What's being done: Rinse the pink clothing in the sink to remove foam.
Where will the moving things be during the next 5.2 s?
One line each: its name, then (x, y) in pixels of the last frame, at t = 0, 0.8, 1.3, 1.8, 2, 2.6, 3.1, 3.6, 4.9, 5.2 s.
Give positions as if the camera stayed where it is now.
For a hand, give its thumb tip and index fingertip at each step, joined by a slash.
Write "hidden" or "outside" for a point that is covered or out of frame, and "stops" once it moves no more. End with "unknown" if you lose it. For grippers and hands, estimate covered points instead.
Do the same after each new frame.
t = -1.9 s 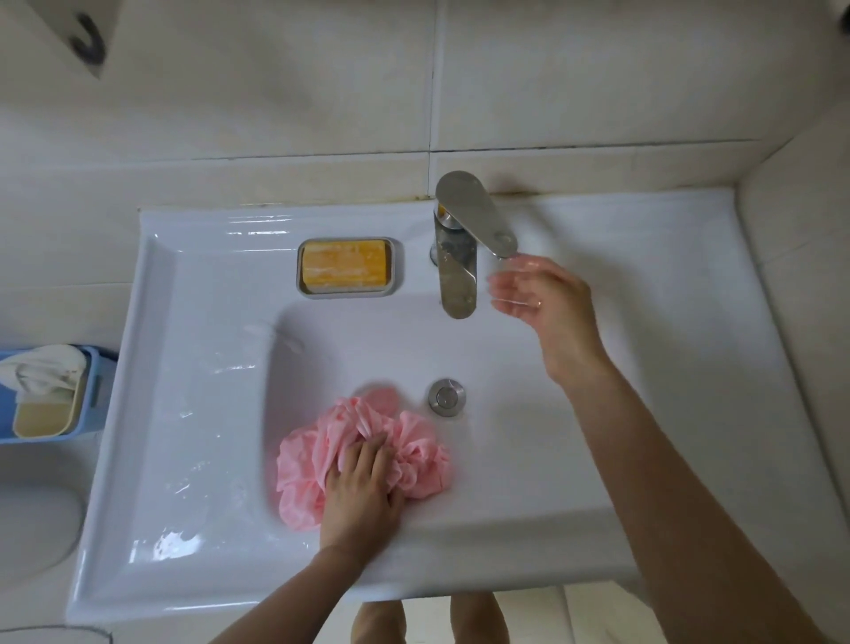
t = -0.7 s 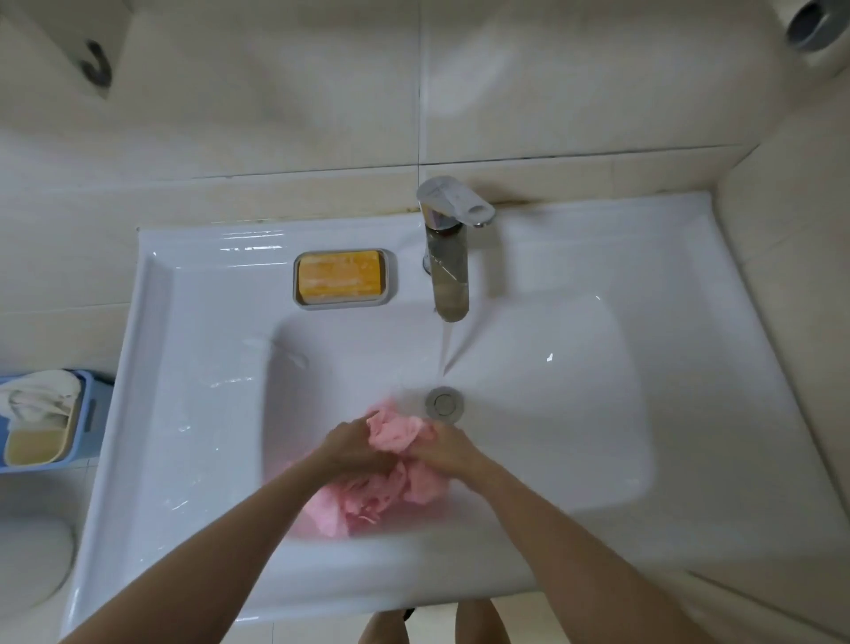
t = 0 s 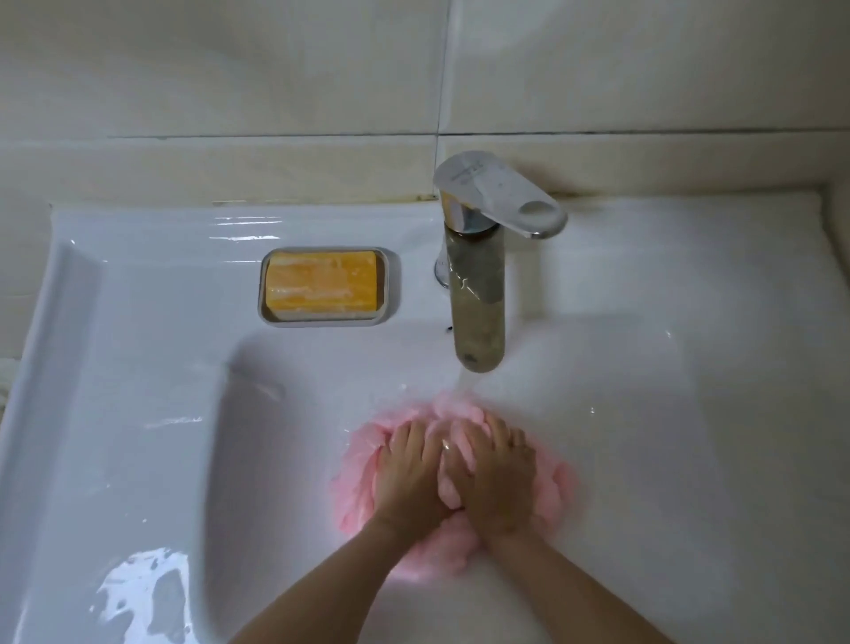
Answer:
pink clothing: (452, 481) (448, 486) (449, 458) (465, 460) (456, 477) (449, 463) (463, 423) (457, 480) stops
left hand: (470, 483)/(443, 440) (440, 438)/(406, 411) (425, 388)/(429, 393) (422, 392)/(410, 378) (473, 481)/(426, 419) (442, 400)/(428, 398) (425, 360)/(437, 391) (451, 452)/(428, 418) (458, 465)/(423, 423) (441, 436)/(428, 435)
right hand: (450, 448)/(464, 434) (458, 441)/(463, 412) (466, 393)/(471, 412) (508, 384)/(510, 372) (443, 449)/(456, 416) (474, 377)/(468, 397) (508, 351)/(503, 353) (437, 431)/(449, 416) (449, 446)/(465, 411) (459, 418)/(478, 423)

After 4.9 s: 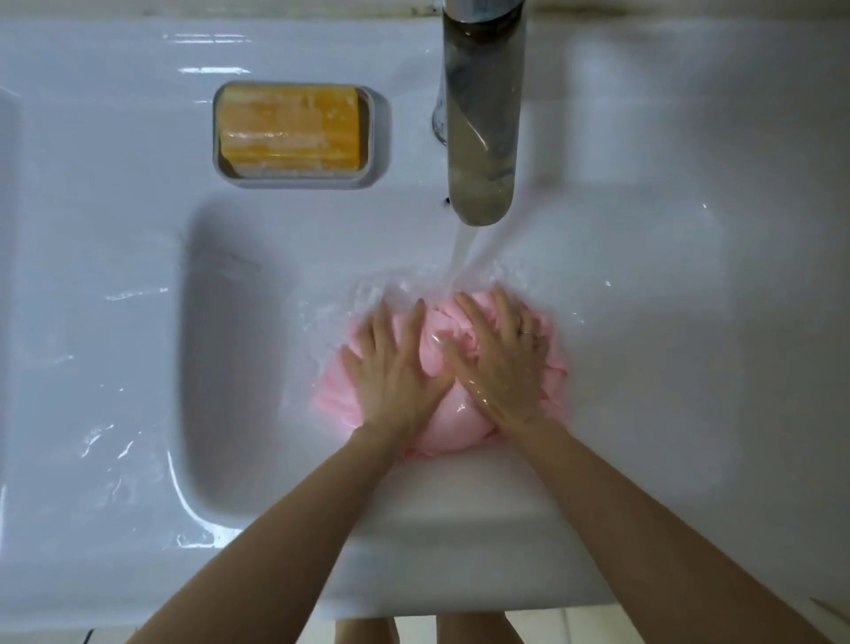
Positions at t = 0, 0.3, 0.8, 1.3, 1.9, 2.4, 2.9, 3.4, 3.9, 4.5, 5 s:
pink clothing: (445, 374) (450, 375) (448, 351) (475, 338) (485, 369) (464, 380) (443, 384) (444, 385) (446, 386) (460, 357) (448, 364)
left hand: (451, 355)/(416, 314) (435, 327)/(422, 327) (453, 281)/(433, 305) (348, 341)/(332, 297) (384, 344)/(415, 323) (395, 381)/(341, 350) (425, 390)/(423, 332) unknown
right hand: (443, 336)/(462, 303) (455, 308)/(475, 315) (469, 273)/(476, 294) (557, 279)/(522, 286) (537, 290)/(534, 309) (446, 451)/(472, 316) (452, 380)/(457, 355) unknown

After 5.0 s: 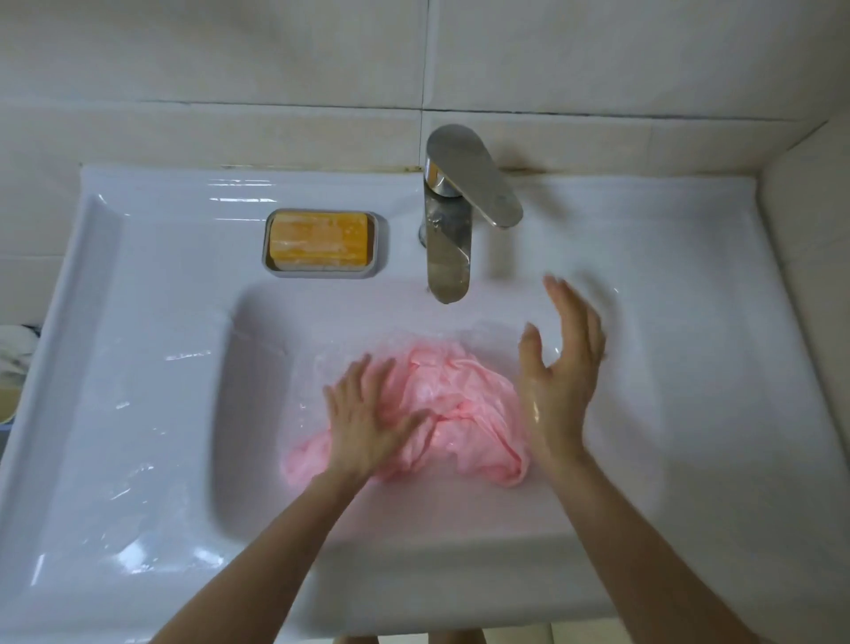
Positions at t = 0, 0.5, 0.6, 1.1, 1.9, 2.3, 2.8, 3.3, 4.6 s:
pink clothing: (432, 414) (430, 412) (429, 423) (425, 412) (430, 423) (438, 423) (439, 396) (437, 419) (428, 421)
left hand: (428, 410)/(387, 360) (427, 390)/(417, 383) (425, 392)/(416, 375) (417, 353)/(409, 354) (430, 423)/(397, 371) (418, 364)/(416, 351) (425, 338)/(424, 322) (433, 420)/(402, 378) (430, 410)/(409, 377)
right hand: (526, 327)/(553, 276) (439, 387)/(442, 389) (439, 388)/(446, 394) (427, 361)/(435, 367) (415, 412)/(429, 365) (446, 357)/(448, 375) (463, 367)/(475, 337) (418, 417)/(428, 370) (421, 413)/(439, 386)

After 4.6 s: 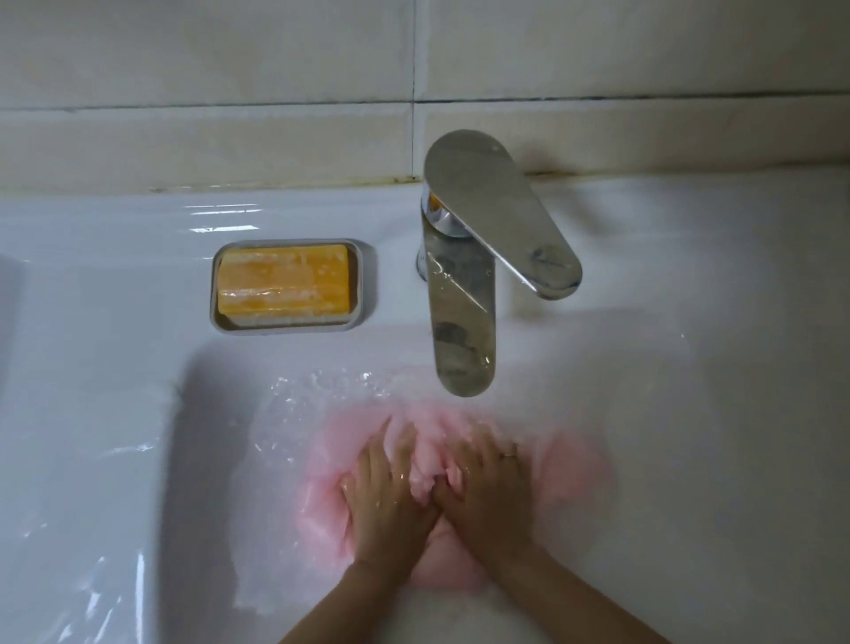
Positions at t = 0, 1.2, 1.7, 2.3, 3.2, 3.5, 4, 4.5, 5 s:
pink clothing: (438, 489) (413, 479) (425, 467) (449, 488) (484, 484) (520, 566) (502, 517) (514, 573) (475, 477)
left hand: (441, 477)/(413, 433) (420, 443)/(408, 442) (428, 402)/(409, 408) (403, 476)/(369, 415) (416, 579)/(413, 556) outside (221, 450)/(252, 463) (513, 482)/(494, 468) (397, 485)/(420, 469)
right hand: (429, 479)/(449, 439) (433, 444)/(442, 438) (451, 397)/(451, 423) (504, 503)/(502, 487) (456, 542)/(443, 480) (434, 601)/(458, 477) (560, 471)/(569, 452) unknown

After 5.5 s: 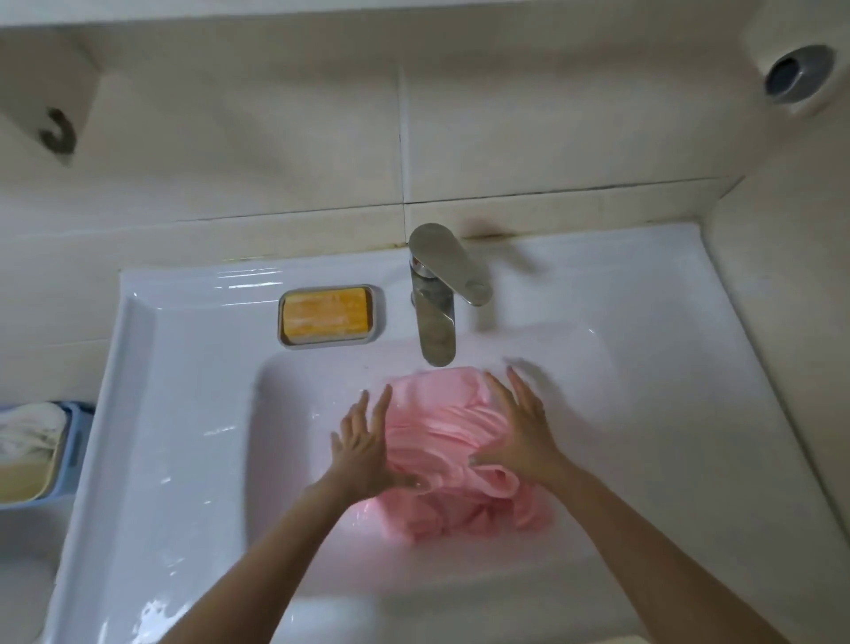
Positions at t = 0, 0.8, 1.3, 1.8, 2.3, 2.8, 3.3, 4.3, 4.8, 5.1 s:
pink clothing: (449, 454) (442, 467) (439, 467) (435, 465) (436, 469) (430, 460) (429, 444) (433, 439) (428, 458) (431, 467)
left hand: (427, 483)/(383, 386) (442, 462)/(411, 425) (436, 457)/(432, 435) (439, 436)/(428, 421) (427, 440)/(398, 430) (424, 441)/(416, 420) (432, 415)/(419, 389) (420, 406)/(413, 407) (425, 455)/(412, 441) (411, 428)/(401, 427)
right hand: (464, 464)/(487, 370) (450, 457)/(456, 404) (468, 469)/(466, 450) (445, 422)/(445, 406) (451, 438)/(471, 439) (422, 424)/(426, 409) (426, 395)/(434, 400) (447, 403)/(445, 409) (430, 438)/(439, 427) (429, 429)/(430, 416)

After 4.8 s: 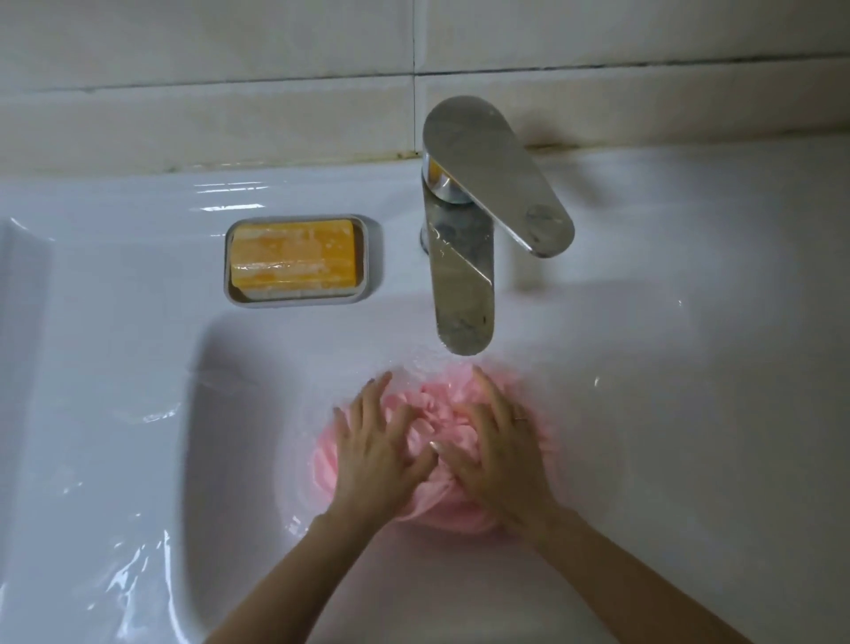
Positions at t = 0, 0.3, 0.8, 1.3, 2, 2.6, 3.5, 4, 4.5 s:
pink clothing: (436, 451) (439, 460) (432, 438) (429, 454) (431, 416) (433, 446) (442, 442) (450, 458) (445, 440)
left hand: (432, 449)/(415, 426) (414, 410)/(401, 406) (417, 363)/(406, 383) (441, 457)/(409, 417) (426, 358)/(412, 373) (454, 448)/(414, 401) (390, 381)/(374, 362) (434, 440)/(420, 432) (443, 377)/(434, 394)
right hand: (439, 430)/(451, 410) (437, 411)/(439, 393) (451, 363)/(451, 383) (437, 434)/(443, 402) (457, 345)/(455, 358) (442, 422)/(451, 377) (471, 442)/(488, 368) (441, 423)/(451, 425) (463, 370)/(468, 378)

